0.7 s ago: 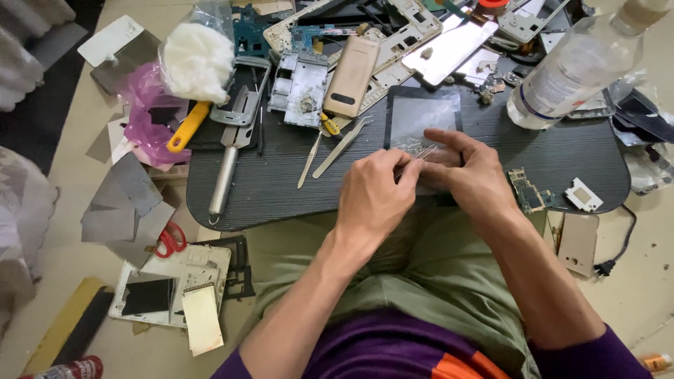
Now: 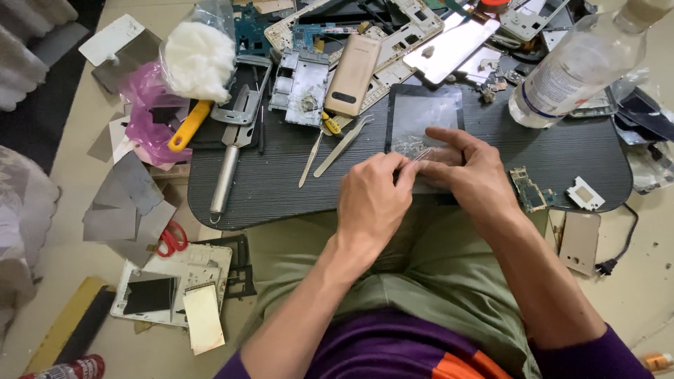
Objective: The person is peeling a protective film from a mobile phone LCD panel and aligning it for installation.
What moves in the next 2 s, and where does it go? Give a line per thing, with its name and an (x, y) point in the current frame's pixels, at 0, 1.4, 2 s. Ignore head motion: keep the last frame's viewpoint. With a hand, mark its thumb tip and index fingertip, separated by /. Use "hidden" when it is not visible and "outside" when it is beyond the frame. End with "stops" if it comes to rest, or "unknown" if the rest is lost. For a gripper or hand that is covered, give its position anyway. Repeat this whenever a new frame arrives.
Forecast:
thin metal tweezers with cotton wad: (415, 159) (313, 144) (314, 146)
left hand: (414, 161)/(409, 175) (308, 116)/(308, 106) (311, 112)/(311, 105)

